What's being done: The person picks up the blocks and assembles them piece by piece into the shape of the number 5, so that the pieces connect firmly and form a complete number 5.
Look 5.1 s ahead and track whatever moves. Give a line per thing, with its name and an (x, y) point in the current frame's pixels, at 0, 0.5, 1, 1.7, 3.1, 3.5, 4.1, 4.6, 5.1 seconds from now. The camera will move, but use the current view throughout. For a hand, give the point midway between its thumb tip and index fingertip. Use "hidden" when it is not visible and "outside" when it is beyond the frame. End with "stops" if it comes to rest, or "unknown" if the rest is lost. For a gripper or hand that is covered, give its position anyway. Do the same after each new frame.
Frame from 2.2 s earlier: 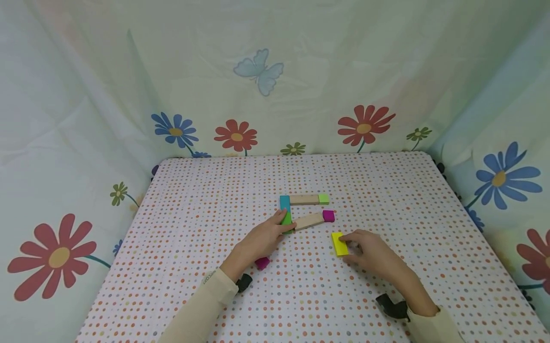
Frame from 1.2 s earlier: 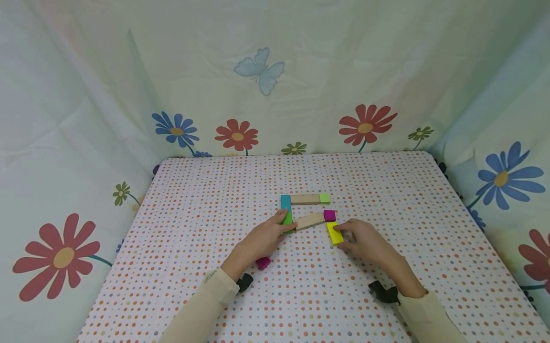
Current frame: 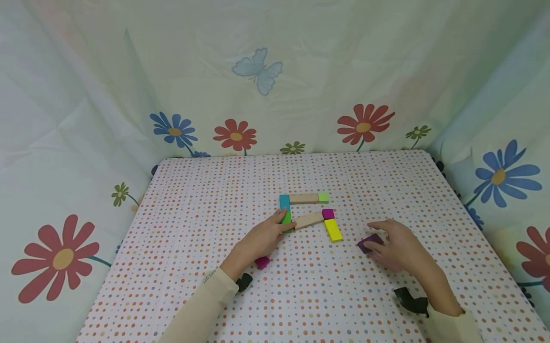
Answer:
dark purple rectangular block: (370, 243) (370, 243) (364, 243) (344, 255) (337, 252) stops
light pink rectangular block: hidden hidden hidden (394, 259) (394, 259) (394, 259) (394, 259) (384, 254) (386, 256)
right hand: (378, 235) (380, 242) (374, 244) (353, 257) (350, 256) (350, 256) (354, 247) (387, 248) (397, 258)

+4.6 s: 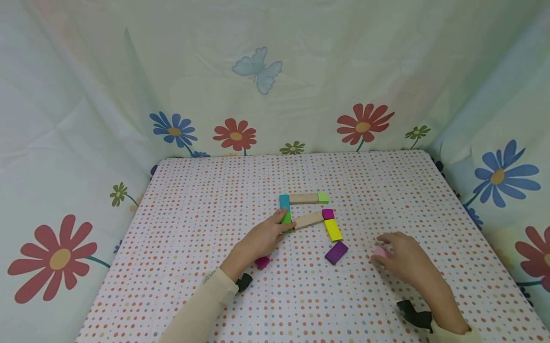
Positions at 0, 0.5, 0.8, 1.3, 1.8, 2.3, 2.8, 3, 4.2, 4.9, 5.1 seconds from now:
light pink rectangular block: (384, 253) (386, 256) (386, 256) (368, 253) (322, 259) (309, 265) stops
right hand: (387, 248) (397, 257) (398, 260) (377, 255) (333, 263) (320, 268) (342, 227) stops

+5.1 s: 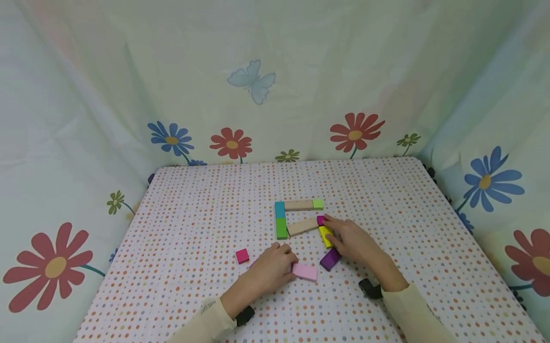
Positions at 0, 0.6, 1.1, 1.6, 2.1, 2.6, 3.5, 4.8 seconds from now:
magenta square block: (256, 267) (256, 267) (256, 267) (256, 267) (256, 267) (257, 269) (278, 262) (291, 269)
left hand: (309, 271) (314, 271) (318, 272) (308, 258) (276, 253) (270, 268) (290, 262) (305, 269)

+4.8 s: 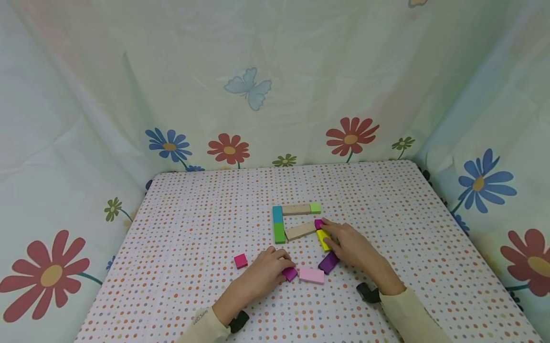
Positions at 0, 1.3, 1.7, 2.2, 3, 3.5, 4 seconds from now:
red-pink square block: (241, 260) (241, 260) (240, 259) (244, 260) (271, 268) (277, 268) (278, 267)
left hand: (303, 273) (260, 254) (252, 260) (257, 261) (284, 268) (291, 267) (292, 269)

